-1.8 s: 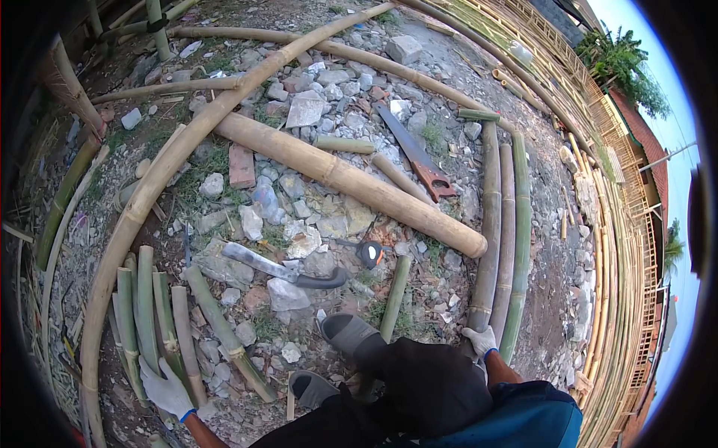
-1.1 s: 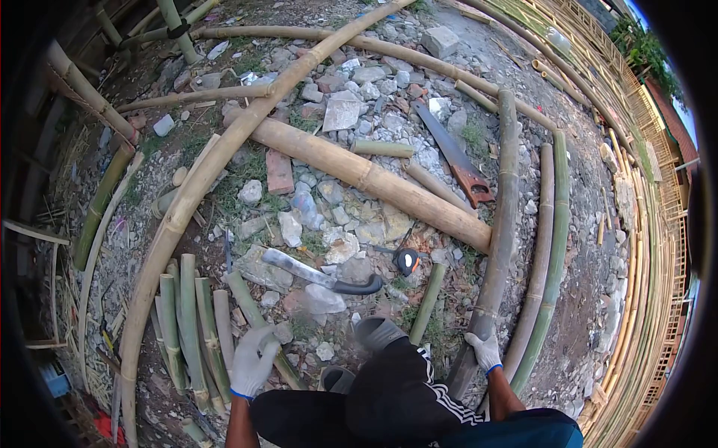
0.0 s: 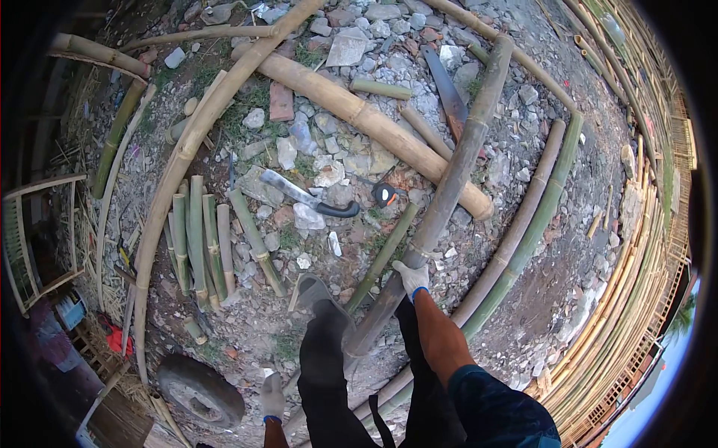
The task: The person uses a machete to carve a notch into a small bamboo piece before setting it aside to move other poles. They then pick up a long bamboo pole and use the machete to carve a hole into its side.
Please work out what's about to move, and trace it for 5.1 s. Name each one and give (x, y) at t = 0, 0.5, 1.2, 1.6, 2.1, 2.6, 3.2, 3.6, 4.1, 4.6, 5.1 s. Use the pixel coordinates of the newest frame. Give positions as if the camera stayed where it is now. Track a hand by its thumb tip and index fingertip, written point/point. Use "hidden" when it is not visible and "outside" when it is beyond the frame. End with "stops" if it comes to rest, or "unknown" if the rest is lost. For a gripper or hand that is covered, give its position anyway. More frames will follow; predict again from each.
long dark grey-brown bamboo pole: (387, 305) (338, 310) (274, 374) (245, 369) (215, 384) (203, 385) (197, 381) (177, 368) (181, 369) (194, 382) (196, 381)
left hand: (275, 375)/(280, 375) (285, 423)/(296, 420) (235, 423)/(244, 409) (204, 407)/(210, 396) (185, 407)/(193, 392) (202, 441)/(217, 426) (185, 425)/(196, 417) (157, 408)/(167, 394) (192, 433)/(207, 422) (184, 421)/(192, 411) (170, 412)/(175, 404)
right hand: (394, 263)/(414, 260) (346, 261)/(353, 249) (240, 262)/(260, 245) (181, 170)/(219, 157) (156, 366)/(175, 347) (142, 358)/(154, 355) (125, 330)/(139, 324) (131, 375)/(147, 359) (130, 358)/(139, 352) (128, 341)/(142, 332) (91, 270)/(122, 251)

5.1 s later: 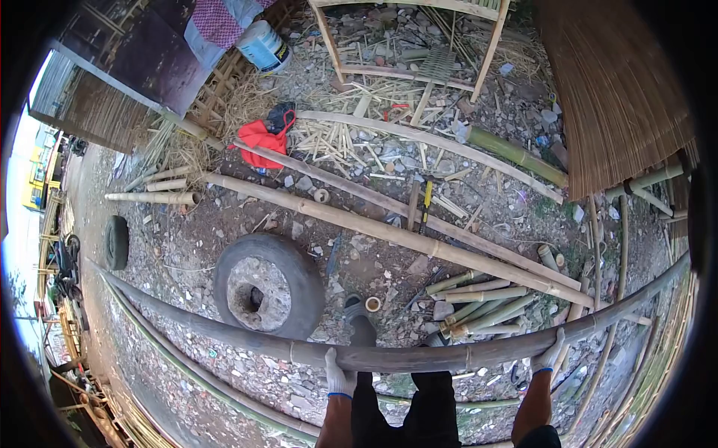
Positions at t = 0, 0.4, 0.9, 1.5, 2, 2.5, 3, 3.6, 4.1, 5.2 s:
long dark grey-brown bamboo pole: (387, 360) (379, 345) (412, 285) (430, 244) (424, 228) (423, 198) (508, 207) stops
short hollow bamboo offcut: (372, 305) (372, 305) (372, 305) (372, 305) (372, 305) (385, 292) (380, 287) (387, 289) stops
left hand: (328, 350)/(336, 346) (345, 344)/(349, 339) (357, 248)/(366, 247) (378, 187)/(383, 196) (317, 168)/(306, 180) (413, 191)/(404, 189) (376, 247)/(366, 247) (448, 299)/(440, 293) (480, 307)/(468, 308) (429, 389)/(416, 384)
right hand: (564, 330)/(549, 325) (566, 330)/(553, 325) (531, 277)/(523, 279) (492, 215)/(490, 233) (415, 186)/(415, 213) (417, 273)/(413, 283) (398, 278)/(403, 285) (463, 364)/(461, 368) (461, 420)/(456, 423) (518, 371)/(519, 369)

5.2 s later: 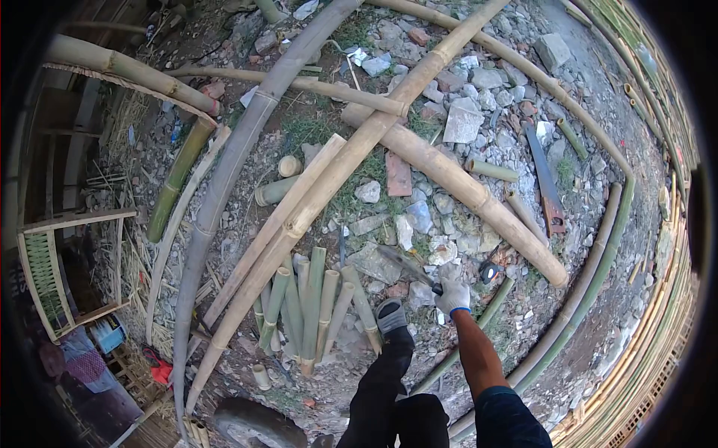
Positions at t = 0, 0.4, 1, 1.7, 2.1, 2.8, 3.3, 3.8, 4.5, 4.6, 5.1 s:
long dark grey-brown bamboo pole: (205, 230) (205, 230) (205, 230) (231, 201) (253, 203) (248, 203) (245, 204) (254, 166) (239, 208) (238, 206) (245, 189)
machete with curved black handle: (413, 270) (473, 217) (462, 123) (455, 126) (455, 129) (453, 127) (454, 131) (455, 131) (458, 132) (459, 132) (431, 76)
left hand: (338, 431)/(334, 429) (345, 378)/(336, 377) (270, 123)/(242, 119) (271, 132)/(247, 129) (274, 185)/(249, 172) (269, 198)/(243, 181) (269, 200)/(244, 182) (293, 150)/(263, 139) (275, 201)/(244, 191) (272, 196)/(240, 190) (269, 192)/(239, 186)
right hand: (436, 295)/(439, 287) (481, 275)/(488, 272) (463, 156)/(476, 155) (457, 159)/(471, 162) (462, 163)/(469, 162) (457, 164)/(466, 160) (457, 170)/(466, 164) (462, 166)/(470, 158) (465, 168)/(471, 159) (465, 170)/(472, 161) (438, 130)/(444, 124)

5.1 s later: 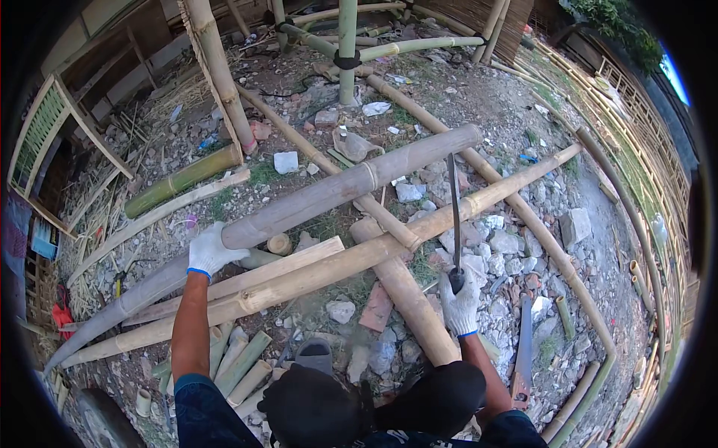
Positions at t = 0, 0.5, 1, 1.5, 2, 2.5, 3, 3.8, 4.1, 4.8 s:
long dark grey-brown bamboo pole: (230, 237) (231, 238) (236, 250) (235, 245) (237, 247) (235, 252) (234, 292) (257, 319) (263, 322) (285, 331)
machete with curved black handle: (457, 222) (430, 176) (455, 177) (345, 179) (320, 144) (383, 182) (445, 236) (479, 262) (468, 277) (470, 272)
left hand: (247, 254)/(224, 229) (238, 256)/(220, 229) (244, 263)/(223, 233) (246, 262)/(225, 236) (247, 266)/(225, 236) (243, 272)/(222, 240) (248, 311)/(228, 278) (272, 334)/(250, 303) (279, 329)/(258, 298) (239, 310)/(232, 287)
right hand: (441, 278)/(449, 274) (426, 220)/(438, 218) (438, 222)/(451, 222) (363, 232)/(382, 222) (347, 228)/(368, 207) (391, 240)/(404, 238) (415, 246)/(413, 244) (462, 279)/(470, 284) (469, 287)/(481, 285) (381, 255)/(379, 230)

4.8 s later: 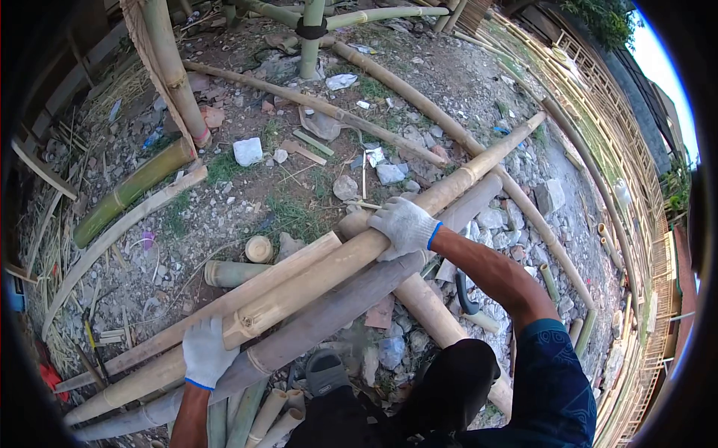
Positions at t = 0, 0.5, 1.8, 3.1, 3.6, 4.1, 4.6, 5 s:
long dark grey-brown bamboo pole: (280, 347) (280, 347) (280, 347) (280, 347) (255, 307) (281, 280) (254, 309) (244, 317)
machete with curved black handle: (461, 280) (461, 280) (461, 280) (461, 280) (461, 280) (485, 260) (467, 260) (492, 236)
long tan bamboo pole: (264, 310) (258, 306) (204, 334) (144, 203) stops
left hand: (235, 344)/(220, 320) (216, 347)/(200, 324) (293, 309)/(268, 286) (198, 307)/(176, 268) (269, 356)/(235, 310) (290, 344)/(257, 303) (293, 333)/(268, 289) (286, 317)/(266, 289)
right hand: (386, 254)/(379, 225) (365, 260)/(355, 231) (407, 238)/(403, 200) (281, 217)/(284, 185) (450, 288)/(460, 272) (477, 307)/(488, 295) (457, 306)/(470, 288) (480, 273)/(477, 273)

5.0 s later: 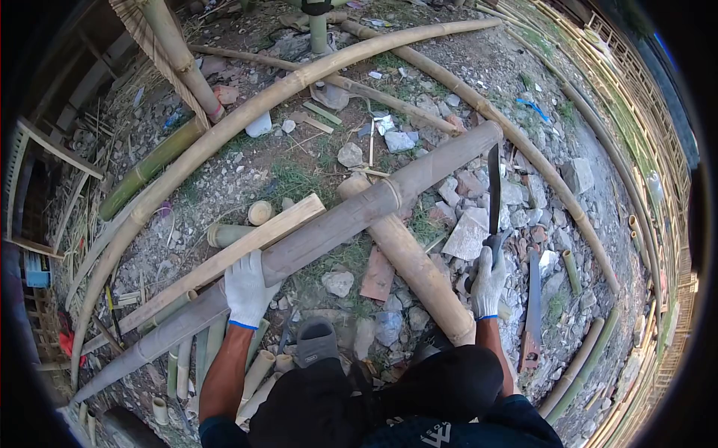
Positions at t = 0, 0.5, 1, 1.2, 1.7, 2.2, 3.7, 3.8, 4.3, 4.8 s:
long dark grey-brown bamboo pole: (247, 280) (240, 270) (219, 292) (212, 297) (209, 299) (209, 301) (207, 297) (207, 297) (238, 267) (237, 266)
machete with curved black handle: (495, 205) (382, 184) (386, 188) (404, 164) (399, 164) (398, 178) (399, 176) (400, 174) (406, 174) (383, 169)
right hand: (483, 248)/(481, 249) (404, 231)/(411, 229) (394, 231)/(398, 237) (402, 219)/(404, 228) (401, 217)/(404, 231) (399, 230)/(403, 242) (406, 227)/(410, 240) (408, 225)/(413, 237) (412, 219)/(413, 227) (405, 202)/(409, 210)

